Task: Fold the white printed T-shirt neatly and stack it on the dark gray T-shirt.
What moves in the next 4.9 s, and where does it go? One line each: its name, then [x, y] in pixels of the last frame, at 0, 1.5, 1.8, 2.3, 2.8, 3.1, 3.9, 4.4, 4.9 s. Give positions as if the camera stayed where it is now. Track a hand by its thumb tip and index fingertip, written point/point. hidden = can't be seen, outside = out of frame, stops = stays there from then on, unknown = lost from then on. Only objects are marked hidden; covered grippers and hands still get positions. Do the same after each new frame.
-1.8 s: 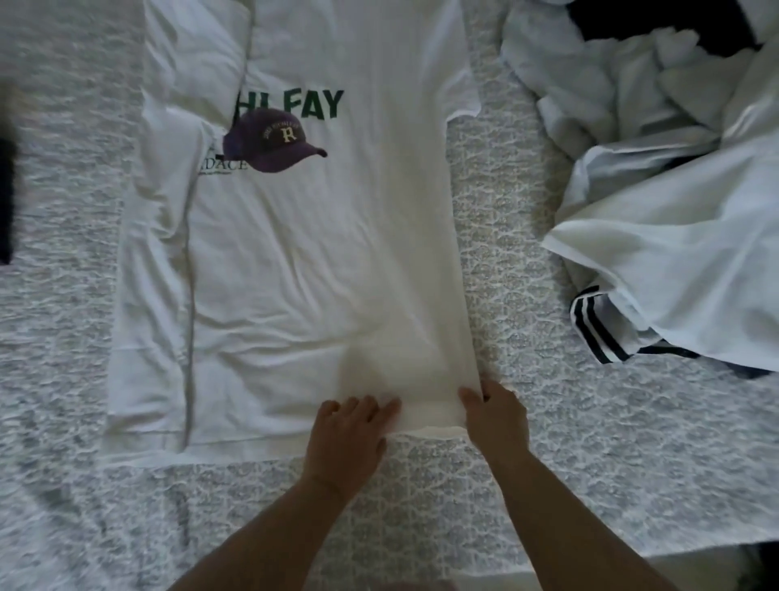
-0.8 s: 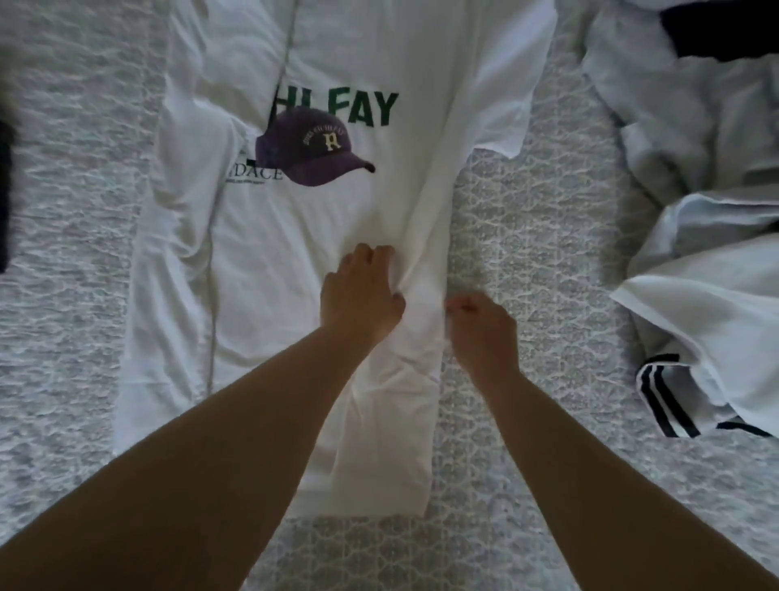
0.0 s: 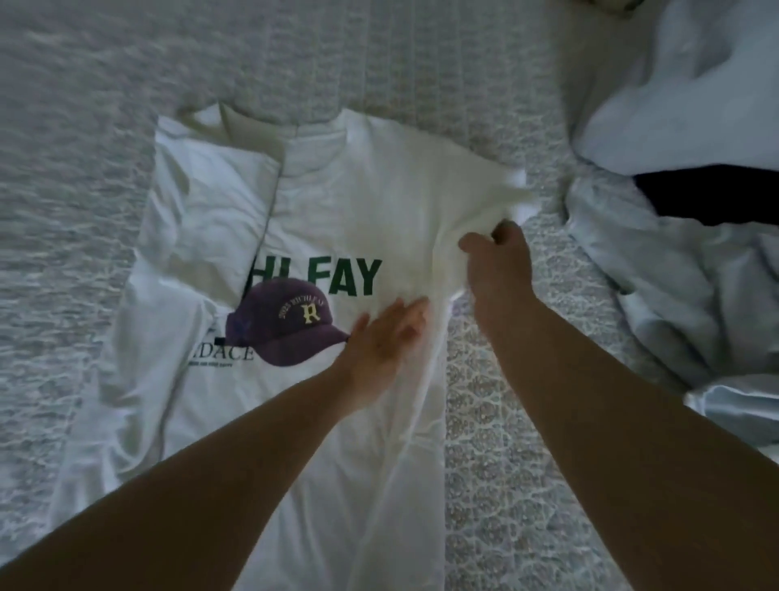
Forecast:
white T-shirt with purple cap print: [290, 366] [294, 354] [297, 343] [300, 352] [306, 349] [311, 348] [290, 321] [319, 363] [273, 410]
left hand: [416, 330]/[421, 294] [327, 217]/[300, 198] [328, 217]/[301, 206] [328, 217]/[301, 206] [374, 202]/[351, 156] [393, 220]/[376, 185] [400, 242]/[389, 208] [400, 246]/[386, 203] outside/[295, 558]
right hand: [462, 244]/[467, 235] [450, 159]/[456, 147] [420, 181]/[424, 140] [395, 197]/[415, 163] [399, 248]/[391, 224] [449, 226]/[442, 206] [431, 160]/[455, 152] [411, 257]/[409, 225] outside

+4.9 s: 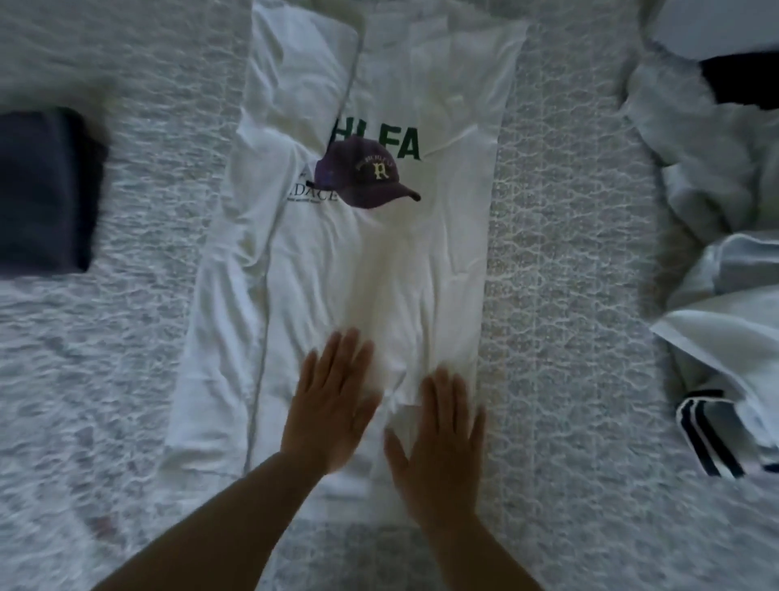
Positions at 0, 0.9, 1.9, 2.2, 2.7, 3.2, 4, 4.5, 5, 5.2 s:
white T-shirt with purple cap print: [353, 238] [336, 254] [330, 251] [354, 319] [355, 312] [361, 309] [361, 303] [357, 306] [358, 299] [357, 311]
left hand: [374, 396]/[365, 350] [235, 489]/[234, 439] [205, 495]/[232, 466] [212, 587]/[236, 573] [232, 400]/[226, 357] [221, 421]/[198, 420] [200, 431]/[203, 446] [276, 512]/[263, 420] [206, 465]/[240, 412] [192, 478]/[242, 439]
right hand: [389, 434]/[425, 392] [388, 483]/[400, 456] [417, 490]/[391, 457] [451, 588]/[424, 573] [473, 390]/[489, 354] [464, 441]/[477, 437] [472, 450]/[476, 451] [409, 493]/[435, 433] [459, 478]/[443, 425] [464, 513]/[441, 460]

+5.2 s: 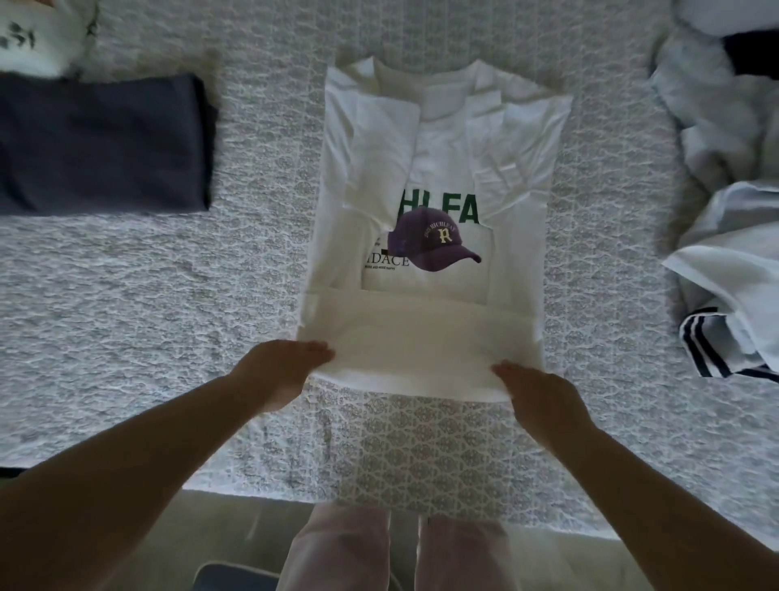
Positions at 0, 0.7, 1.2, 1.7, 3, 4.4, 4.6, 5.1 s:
white T-shirt with purple cap print: [430, 241] [434, 280] [438, 276] [434, 277] [435, 261] [428, 350] stops
left hand: [305, 363]/[338, 340] [326, 281]/[325, 281] [314, 315]/[309, 306] [394, 336]/[396, 299] [317, 326]/[342, 307] [322, 284]/[310, 294] [323, 284]/[312, 293] [322, 292]/[305, 303]
right hand: [511, 393]/[492, 358] [540, 321]/[539, 312] [542, 342]/[548, 345] [478, 345]/[484, 305] [523, 352]/[499, 327] [544, 310]/[555, 314] [544, 310]/[550, 314] [542, 311]/[558, 326]

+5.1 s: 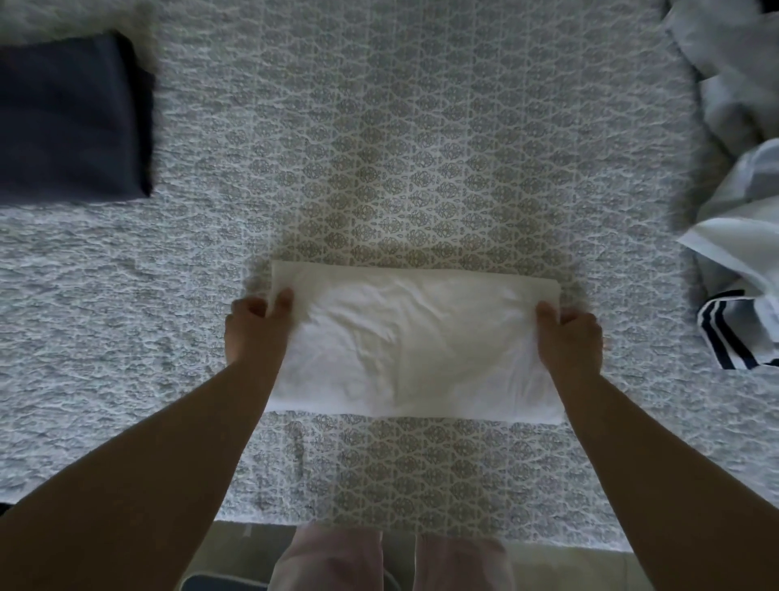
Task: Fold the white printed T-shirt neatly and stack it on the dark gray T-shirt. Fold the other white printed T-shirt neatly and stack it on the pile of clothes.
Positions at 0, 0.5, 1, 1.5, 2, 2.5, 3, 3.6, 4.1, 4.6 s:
white T-shirt with purple cap print: [416, 342] [399, 309] [141, 206] [96, 130] [116, 157] [108, 165] stops
white T-shirt with teal lettering: [742, 247] [742, 247] [742, 247] [742, 247] [742, 247] [742, 247] [742, 247] [742, 247] [742, 247] [775, 192]
left hand: [286, 287]/[269, 300] [219, 276]/[223, 291] outside outside outside outside [57, 135]/[61, 59] outside outside outside
right hand: [540, 300]/[558, 316] [487, 268]/[493, 270] [100, 100]/[155, 106] [81, 36]/[116, 42] [98, 70]/[131, 34] [51, 126]/[79, 90] [121, 151]/[143, 126] outside outside outside

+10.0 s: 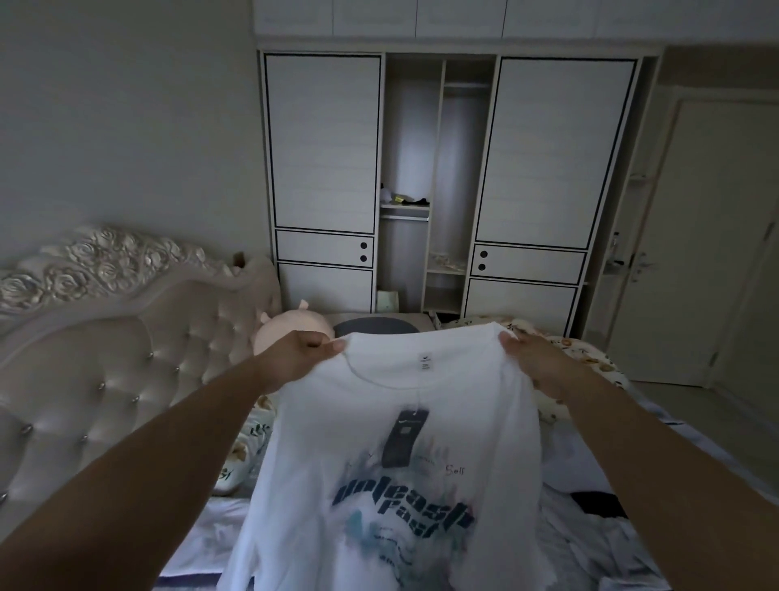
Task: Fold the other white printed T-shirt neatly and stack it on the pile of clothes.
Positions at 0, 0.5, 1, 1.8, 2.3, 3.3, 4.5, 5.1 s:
white T-shirt with teal lettering: [402, 506] [419, 516] [411, 513] [412, 510] [400, 496] outside [422, 511] [406, 531]
left hand: [343, 339]/[324, 364] [317, 328]/[316, 339] [317, 323]/[325, 327] [330, 324]/[322, 350] [311, 318]/[312, 338] [306, 433]/[325, 454] [405, 491]/[391, 467] outside/[395, 588]
right hand: [498, 330]/[498, 336] [489, 323]/[489, 331] [484, 347]/[488, 336] [502, 315]/[514, 338] [482, 324]/[484, 344] [601, 436]/[582, 450] [438, 488]/[451, 464] outside

